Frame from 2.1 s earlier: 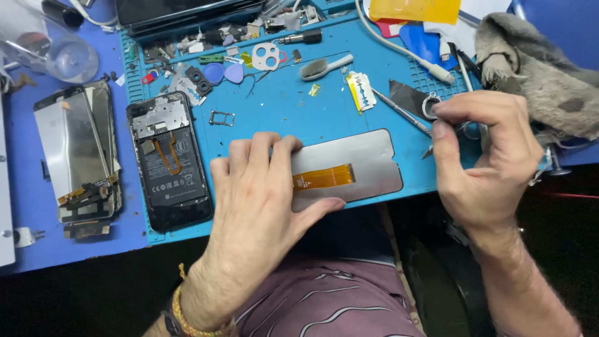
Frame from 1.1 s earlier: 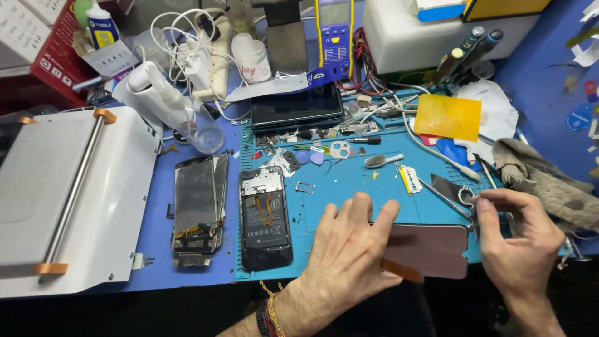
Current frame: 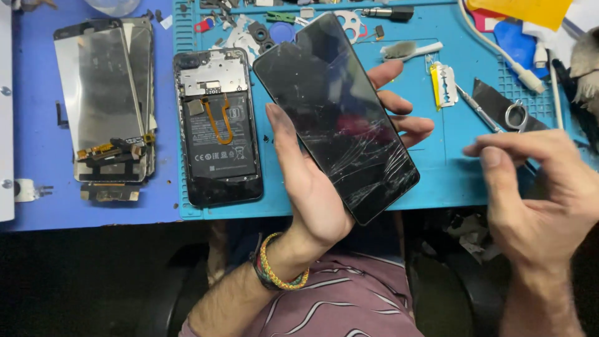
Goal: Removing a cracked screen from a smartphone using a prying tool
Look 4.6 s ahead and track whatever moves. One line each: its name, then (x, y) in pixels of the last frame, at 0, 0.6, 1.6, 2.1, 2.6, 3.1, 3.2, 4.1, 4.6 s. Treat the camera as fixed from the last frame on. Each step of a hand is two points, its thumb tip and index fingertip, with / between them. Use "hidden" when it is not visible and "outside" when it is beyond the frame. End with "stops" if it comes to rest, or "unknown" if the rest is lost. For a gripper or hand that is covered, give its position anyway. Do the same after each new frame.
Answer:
cracked phone display panel: (335, 119) (333, 107) (318, 130) (324, 128) (318, 124) (307, 121) (308, 119) (314, 129) (301, 139)
cracked clear screen protector: (335, 119) (333, 107) (318, 130) (324, 128) (318, 124) (307, 121) (308, 119) (314, 129) (301, 139)
metal prying tool: (490, 124) (490, 124) (518, 132) (535, 138) (514, 147) (506, 155) (507, 155) (507, 149) (505, 153)
left hand: (270, 108)/(392, 71) (280, 100)/(386, 66) (253, 112)/(351, 64) (255, 112)/(346, 61) (253, 121)/(348, 61) (247, 129)/(351, 64) (248, 133)/(351, 64) (249, 113)/(339, 60) (249, 191)/(239, 172)
right hand: (493, 138)/(483, 142) outside (577, 164)/(557, 173) (480, 144)/(509, 135) (488, 140)/(496, 145) (478, 150)/(492, 148) (477, 151)/(492, 149) (472, 146)/(481, 150) (469, 145)/(486, 147)

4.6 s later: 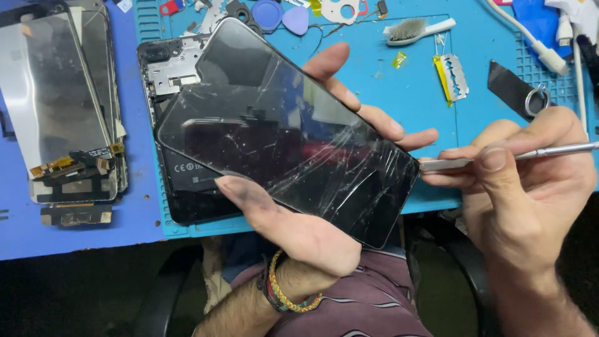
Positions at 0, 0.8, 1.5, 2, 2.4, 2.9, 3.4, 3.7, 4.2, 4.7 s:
cracked phone display panel: (294, 136) (289, 144) (285, 146) (287, 147) (306, 137) (302, 141) (402, 171) (406, 191) (392, 196) (402, 190)
cracked clear screen protector: (294, 136) (289, 144) (285, 146) (287, 147) (306, 137) (302, 141) (402, 171) (406, 191) (392, 196) (402, 190)
metal prying tool: (533, 154) (531, 153) (530, 152) (530, 152) (533, 150) (544, 151) outside outside outside outside
left hand: (239, 199)/(227, 175) (217, 174)/(325, 60) (223, 184)/(321, 66) (226, 175)/(326, 68) (244, 125)/(337, 57) (244, 153)/(342, 48) (347, 174)/(374, 159) (363, 132)/(438, 155) (345, 153)/(337, 132) (362, 141)/(389, 127)
right hand: (491, 144)/(507, 145) (486, 147)/(502, 152) (484, 146)/(498, 151) (487, 144)/(499, 151) (489, 145)/(497, 152) (507, 146)/(508, 152) outside/(577, 93) (594, 49)/outside (578, 50)/(587, 50) (568, 55)/(586, 60)

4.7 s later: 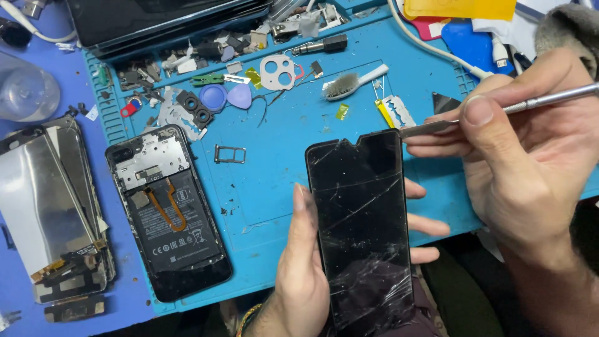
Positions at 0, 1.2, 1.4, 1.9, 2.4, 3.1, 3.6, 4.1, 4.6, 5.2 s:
cracked phone display panel: (362, 236) (357, 244) (358, 245) (353, 249) (356, 243) (348, 250) (344, 261) (352, 250) (350, 255) (355, 258)
cracked clear screen protector: (362, 236) (357, 244) (358, 245) (353, 249) (356, 243) (348, 250) (344, 261) (352, 250) (350, 255) (355, 258)
metal prying tool: (515, 109) (502, 112) (502, 110) (489, 111) (488, 113) (502, 112) (506, 121) (486, 109) (505, 107) (503, 108)
left hand: (311, 198)/(345, 171) (301, 177)/(351, 157) (300, 181)/(339, 162) (302, 163)/(411, 164) (300, 173)/(341, 149) (303, 161)/(404, 159) (307, 170)/(407, 168) (304, 166)/(401, 157) (307, 169)/(400, 154) (312, 171)/(407, 155)
right hand: (474, 99)/(497, 97) (459, 108)/(476, 110) (455, 109)/(477, 109) (447, 113)/(455, 118) (443, 118)/(453, 121) (436, 131)/(451, 127) (441, 137)/(456, 140) (482, 96)/(453, 110) (478, 103)/(482, 112) (475, 105)/(485, 115)

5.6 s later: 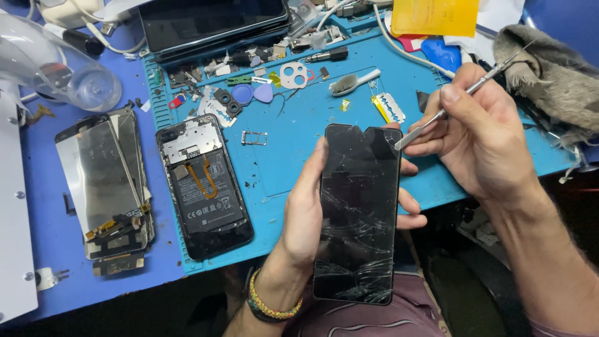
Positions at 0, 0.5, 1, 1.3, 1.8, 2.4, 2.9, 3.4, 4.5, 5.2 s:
cracked phone display panel: (358, 213) (358, 211) (363, 205) (363, 203) (368, 213) (368, 213) (367, 209) (352, 190) (339, 178) (338, 167)
cracked clear screen protector: (358, 213) (358, 211) (363, 205) (363, 203) (368, 213) (368, 213) (367, 209) (352, 190) (338, 175) (338, 165)
metal prying tool: (466, 94) (465, 93) (457, 97) (458, 95) (447, 103) (439, 113) (438, 109) (431, 117) (427, 130) (428, 128)
left hand: (324, 138)/(399, 134) (320, 140)/(396, 135) (319, 140)/(401, 135) (323, 135)/(407, 141) (338, 134)/(401, 114) (339, 134)/(401, 109) (331, 135)/(408, 136) (305, 131)/(379, 125) (275, 123)/(356, 113) (271, 120)/(329, 85)
right hand: (446, 90)/(454, 100) (444, 91)/(452, 97) (435, 97)/(442, 106) (439, 88)/(442, 102) (428, 99)/(441, 111) (417, 116)/(424, 121) (421, 113)/(434, 108) (414, 126)/(425, 120) (410, 135)/(424, 131) (412, 132)/(426, 130)

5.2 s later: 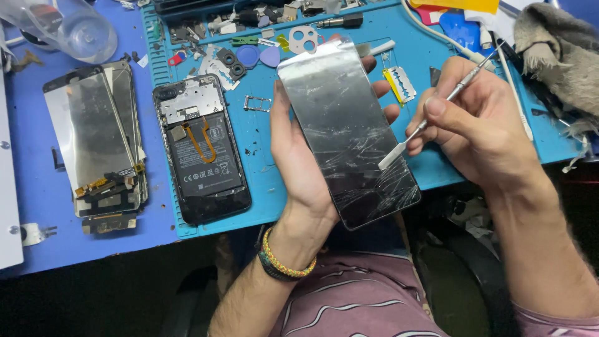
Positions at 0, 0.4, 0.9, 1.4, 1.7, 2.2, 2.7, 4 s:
cracked phone display panel: (348, 138) (348, 130) (321, 127) (339, 122) (326, 119) (281, 121) (298, 126) (319, 158)
cracked clear screen protector: (348, 136) (348, 130) (321, 127) (339, 122) (326, 119) (286, 121) (311, 121) (516, 319)
metal prying tool: (446, 102) (445, 99) (446, 97) (441, 101) (444, 99) (444, 99) (434, 104) outside
left hand: (282, 81)/(346, 49) (281, 74)/(351, 47) (240, 111)/(264, 49) (269, 72)/(316, 40) (246, 83)/(282, 32) (196, 151)/(197, 62) (231, 151)/(232, 75) (251, 187)/(249, 87)
right hand: (428, 105)/(443, 105) (430, 98)/(441, 99) (433, 92)/(445, 96) (430, 103)/(436, 104) (434, 101)/(441, 103) (430, 104)/(442, 98) (414, 107)/(430, 107) (571, 298)/(594, 292)

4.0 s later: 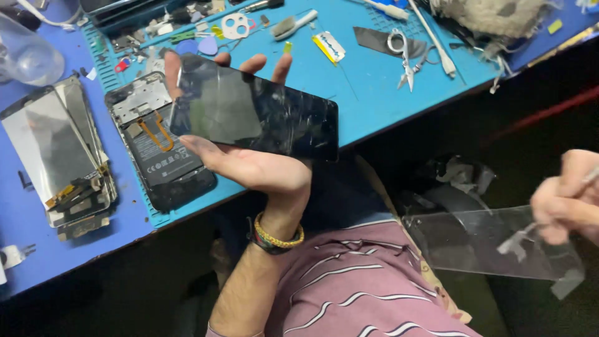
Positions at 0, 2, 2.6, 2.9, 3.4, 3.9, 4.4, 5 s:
cracked phone display panel: (251, 110) (273, 114) (305, 125) (332, 143) (328, 138) (316, 128) (322, 129) (322, 129)
metal prying tool: (566, 198) hidden (390, 73) (386, 75) (393, 74) (420, 106) (414, 150) (390, 180)
left hand: (184, 138)/(175, 60) (196, 114)/(219, 62) (188, 147)/(210, 86) (194, 151)/(203, 110) (271, 163)/(264, 145) (322, 149)/(293, 116) (337, 157)/(281, 92) (348, 155)/(269, 87)
right hand: (532, 210)/(549, 199) (476, 162)/(462, 159) (370, 96)/(357, 93) (365, 89)/(352, 88) (366, 92)/(362, 82) (394, 113)/(383, 97) (380, 155)/(386, 107) (357, 177)/(355, 132)

